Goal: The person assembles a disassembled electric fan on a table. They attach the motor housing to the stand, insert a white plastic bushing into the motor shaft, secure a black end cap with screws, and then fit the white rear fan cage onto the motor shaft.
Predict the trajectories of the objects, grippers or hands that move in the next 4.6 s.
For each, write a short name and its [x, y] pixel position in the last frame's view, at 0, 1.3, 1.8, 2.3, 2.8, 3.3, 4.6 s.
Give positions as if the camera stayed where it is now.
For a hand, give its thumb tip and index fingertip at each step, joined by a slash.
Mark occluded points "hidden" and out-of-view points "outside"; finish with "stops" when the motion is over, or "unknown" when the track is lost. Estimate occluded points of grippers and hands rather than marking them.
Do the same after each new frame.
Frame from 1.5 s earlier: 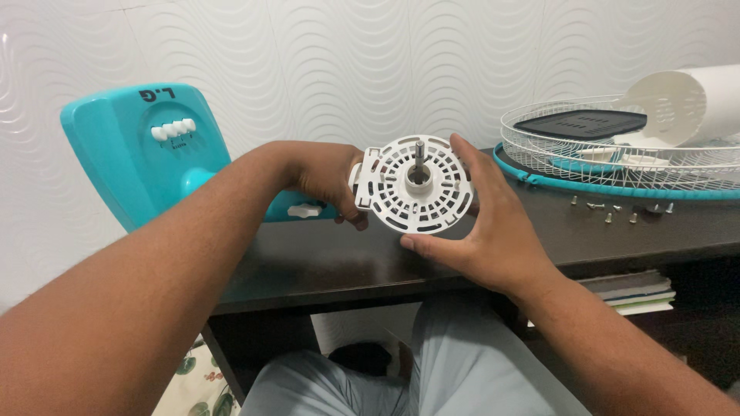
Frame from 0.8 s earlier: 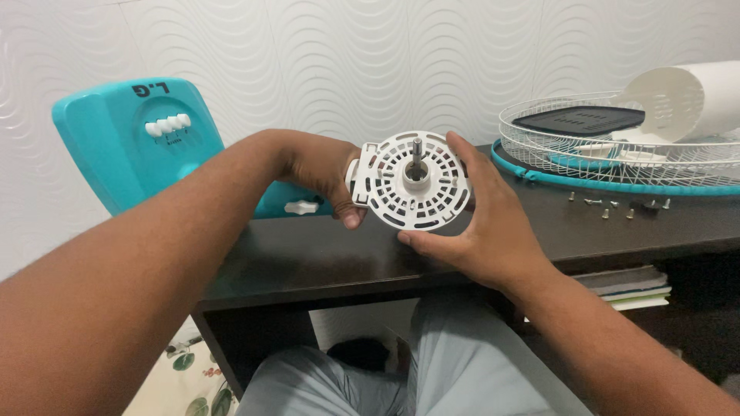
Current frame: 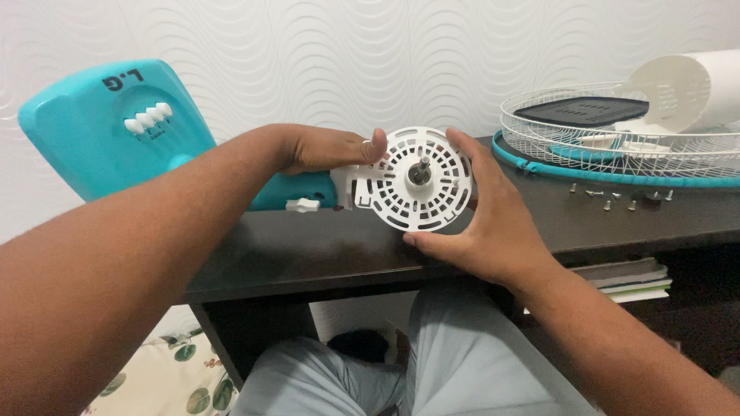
turquoise fan stand with motor: [176, 161] [163, 147] [182, 176] [180, 169] stops
left hand: [384, 140]/[377, 186] [408, 157]/[382, 166] [406, 131]/[373, 197] [406, 145]/[381, 199] [405, 148]/[378, 199] [409, 142]/[380, 197] [406, 141]/[376, 197]
right hand: [412, 240]/[455, 131] [414, 228]/[460, 130] [410, 220]/[442, 134] [409, 222]/[443, 131] [415, 219]/[439, 135] [417, 210]/[438, 133] [416, 209]/[444, 133]

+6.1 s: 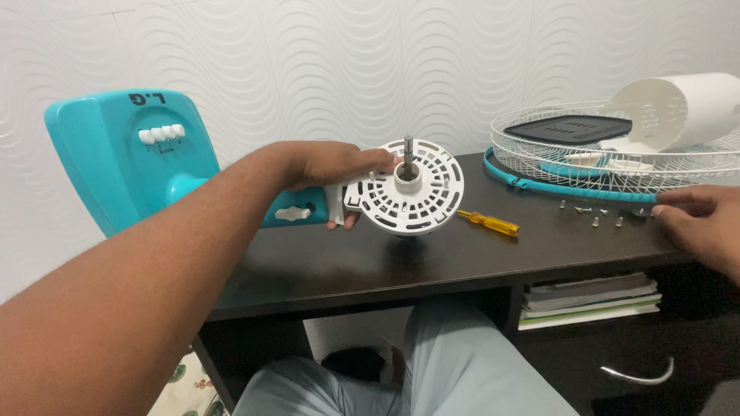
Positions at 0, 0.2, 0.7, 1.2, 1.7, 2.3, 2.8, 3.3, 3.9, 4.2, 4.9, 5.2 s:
turquoise fan stand with motor: [180, 186] [180, 187] [179, 187] [181, 186] [182, 184] [183, 186] [181, 188] [179, 189] [172, 199] [166, 204] stops
round white slotted motor cover: [408, 186] [408, 187] [409, 186] [410, 186] [414, 184] [412, 184] [411, 185] [415, 186] [420, 190] [424, 195] stops
small silver screw: hidden hidden hidden [524, 174] hidden hidden [549, 215] stops
small silver screw: [619, 222] [619, 222] [619, 222] hidden hidden hidden hidden [544, 178] [452, 180] [458, 190] [451, 194] [451, 192]
left hand: [394, 157]/[371, 213] [396, 155]/[372, 212] [396, 156]/[372, 211] [400, 154]/[375, 212] [403, 154]/[376, 210] [400, 153]/[376, 210] [399, 154]/[376, 211] [402, 157]/[375, 214] [411, 164]/[380, 215] [414, 172]/[375, 219] stops
right hand: [656, 210]/[665, 200] [655, 211]/[659, 204] [677, 199]/[682, 204] [539, 176]/[545, 176] [528, 206]/[533, 199] [549, 224]/[555, 215] [626, 222]/[636, 216] [558, 189]/[573, 185] [458, 189]/[464, 176] [461, 200]/[470, 189] [457, 204]/[459, 198] [455, 203]/[455, 194]

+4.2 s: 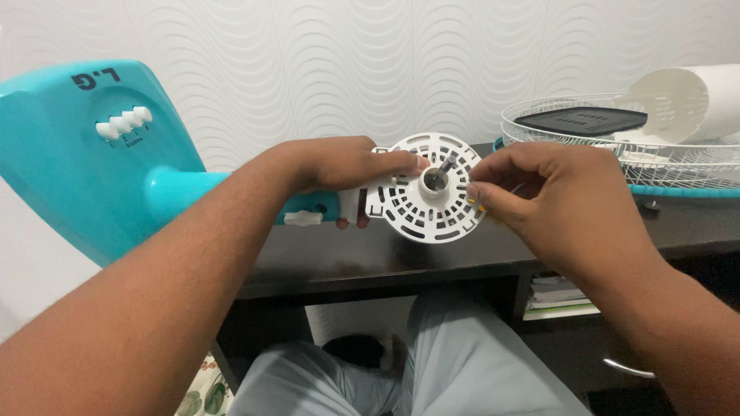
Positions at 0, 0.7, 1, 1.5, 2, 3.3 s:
turquoise fan stand with motor: [169, 192] [166, 197] [166, 196] [168, 196] [165, 195] [158, 176]
round white slotted motor cover: [431, 187] [433, 189] [434, 187] [434, 185] [431, 180] [409, 148]
small silver screw: [468, 184] [461, 187] [462, 185] [457, 185] [454, 175] [435, 144]
left hand: [422, 164]/[381, 210] [423, 164]/[382, 212] [425, 161]/[385, 211] [425, 161]/[391, 209] [423, 153]/[388, 207] [375, 111]/[356, 144]
right hand: [470, 194]/[480, 182] [466, 197]/[468, 191] [464, 197]/[464, 187] [464, 200]/[462, 189] [461, 189]/[463, 176] [435, 144]/[440, 149]

